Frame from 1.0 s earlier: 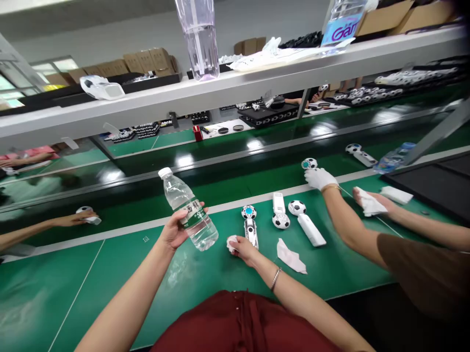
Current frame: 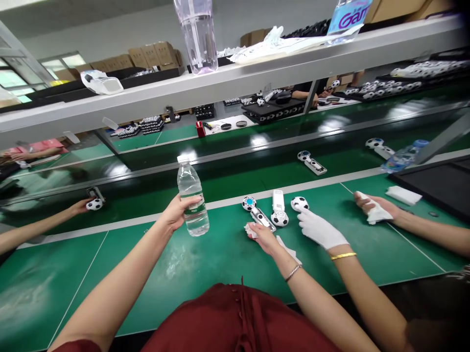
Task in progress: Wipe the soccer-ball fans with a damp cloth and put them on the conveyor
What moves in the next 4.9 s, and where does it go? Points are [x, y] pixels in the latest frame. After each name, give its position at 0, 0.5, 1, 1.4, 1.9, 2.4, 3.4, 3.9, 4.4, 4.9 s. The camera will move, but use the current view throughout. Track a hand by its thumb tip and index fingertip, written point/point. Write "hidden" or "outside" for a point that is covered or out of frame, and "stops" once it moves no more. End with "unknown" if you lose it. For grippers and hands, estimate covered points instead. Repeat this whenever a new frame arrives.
clear water bottle with white cap: [192, 198] [198, 204] [214, 208] [211, 210] [193, 200] [231, 215] [227, 214] stops
crumpled white wiping cloth: [250, 231] [247, 210] [241, 188] [239, 199] [238, 208] [240, 204] [223, 205] [217, 206] [186, 211] [152, 217]
soccer-ball handheld fan: hidden hidden hidden [106, 202] [106, 202] [106, 202] [106, 202] [106, 202] [111, 190] [66, 238]
left hand: [200, 199]/[199, 195] [209, 214]/[201, 199] [212, 228]/[206, 208] [204, 223]/[202, 206] [193, 203]/[201, 190] [233, 230]/[228, 209] [164, 229]/[149, 228] [137, 206]/[120, 212] [136, 195]/[126, 194] [122, 212]/[143, 211]
right hand: [249, 225]/[246, 225] [246, 209]/[245, 204] [241, 189]/[239, 184] [242, 198]/[235, 195] [239, 204]/[234, 202] [246, 211]/[238, 201] [225, 210]/[222, 202] [218, 215]/[220, 205] unknown

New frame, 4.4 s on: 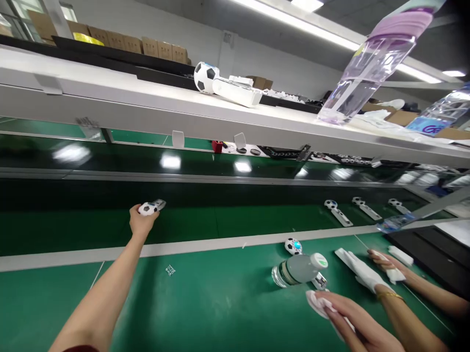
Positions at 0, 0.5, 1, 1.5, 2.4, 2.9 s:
crumpled white wiping cloth: [317, 275] [287, 283] [311, 309] [340, 293] [341, 278] [318, 317]
soccer-ball handheld fan: [151, 207] outside outside outside outside outside
left hand: [159, 212]/[141, 206] [207, 258]/[233, 259] [269, 290]/[290, 295] [275, 294]/[306, 301] [282, 299]/[313, 308] [278, 300]/[303, 307]

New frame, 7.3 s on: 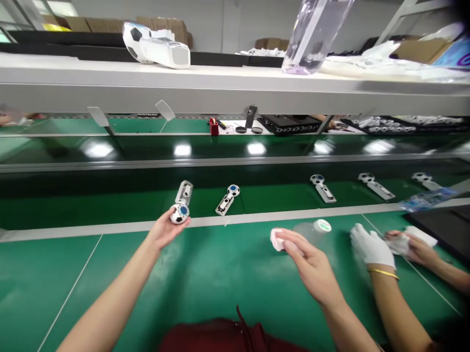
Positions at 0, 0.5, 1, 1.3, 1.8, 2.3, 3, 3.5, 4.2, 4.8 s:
crumpled white wiping cloth: [278, 239] [273, 278] [257, 297] [304, 276] [285, 304] [252, 303] [258, 309] [250, 296] [282, 251] [271, 248]
soccer-ball handheld fan: [181, 203] [252, 250] [270, 278] [267, 280] [277, 286] [277, 284] [283, 290] [275, 282] [258, 249] [215, 193]
left hand: [175, 210]/[182, 208] [218, 255]/[240, 257] [227, 277]/[249, 279] [221, 275]/[253, 277] [227, 285]/[253, 285] [230, 280]/[253, 284] [230, 277]/[254, 291] [228, 271]/[250, 285] [224, 247]/[247, 254] [214, 194]/[210, 193]
right hand: [285, 245]/[276, 238] [275, 284]/[274, 267] [267, 300]/[253, 292] [311, 277]/[303, 269] [291, 314]/[287, 303] [261, 306]/[250, 300] [260, 312]/[246, 299] [248, 299]/[243, 289] [294, 254]/[280, 239] unknown

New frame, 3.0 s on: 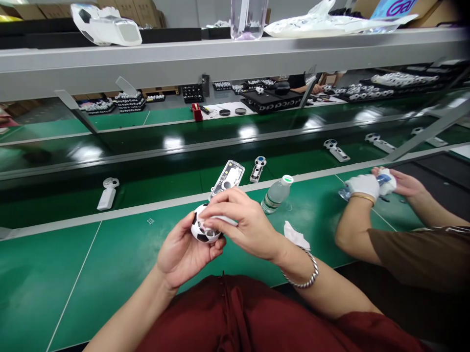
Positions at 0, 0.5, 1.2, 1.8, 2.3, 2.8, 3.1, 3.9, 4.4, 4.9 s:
crumpled white wiping cloth: [209, 221] [209, 220] [240, 193] [238, 199] [237, 202] [232, 186] [226, 191] [221, 194] [237, 192] [212, 199]
soccer-ball handheld fan: [217, 198] [217, 199] [215, 189] [199, 172] [190, 164] stops
soccer-ball handheld fan: [108, 194] [108, 194] [108, 194] [108, 194] [139, 169] [190, 194] [203, 224] [203, 242] [206, 242] [208, 238]
left hand: [197, 214]/[212, 216] [197, 212]/[212, 217] [197, 201]/[217, 204] [200, 173]/[196, 174] [154, 189]/[145, 187] [192, 223]/[199, 203] [207, 246]/[215, 223] [207, 264]/[216, 238] [209, 263]/[218, 239] [213, 261]/[217, 234]
right hand: [210, 221]/[201, 217] [207, 221]/[204, 217] [246, 192]/[240, 186] unknown

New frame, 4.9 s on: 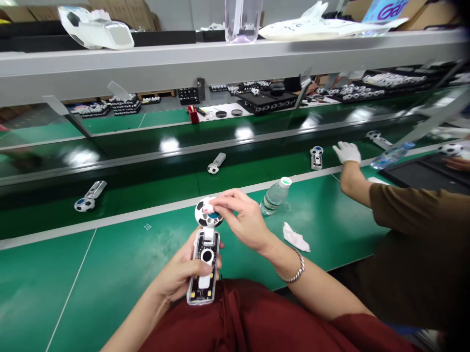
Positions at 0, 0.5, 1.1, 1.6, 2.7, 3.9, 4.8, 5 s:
crumpled white wiping cloth: [209, 205] [207, 206] [243, 194] [243, 201] [236, 207] [200, 219] [198, 223] [191, 226]
soccer-ball handheld fan: [206, 248] [205, 244] [201, 231] [198, 197] [192, 183] stops
soccer-ball handheld fan: [90, 197] [90, 197] [90, 197] [90, 197] [128, 178] [191, 225] [199, 236] [209, 254]
left hand: [211, 269]/[215, 240] [209, 264]/[215, 239] [204, 250]/[212, 229] [202, 198]/[202, 197] [147, 191]/[133, 191] [194, 245]/[186, 210] [188, 253]/[190, 215] [189, 238]/[194, 226]
right hand: [218, 207]/[210, 205] [216, 205]/[209, 204] [246, 189]/[244, 184] [244, 195]/[243, 189] [240, 199]/[237, 200] [204, 224]/[196, 220] [209, 228]/[202, 224] [201, 231]/[190, 230]

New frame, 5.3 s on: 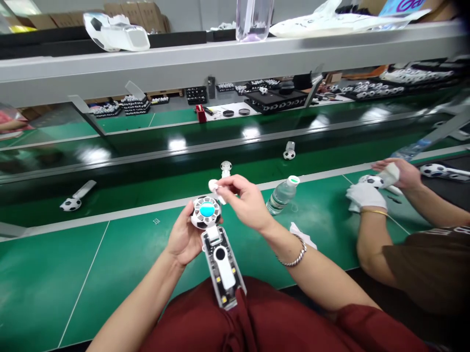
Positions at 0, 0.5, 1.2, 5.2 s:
crumpled white wiping cloth: [215, 189] [204, 207] [250, 224] [270, 257]
soccer-ball handheld fan: [216, 248] [218, 248] [206, 230] [228, 168]
soccer-ball handheld fan: [78, 197] [78, 197] [78, 197] [153, 176]
left hand: [196, 201]/[212, 206] [198, 202]/[211, 205] [194, 201]/[212, 211] [173, 185]/[163, 181]
right hand: [219, 190]/[217, 188] [214, 207]/[207, 204] [253, 218]/[249, 218] [267, 248]/[272, 243]

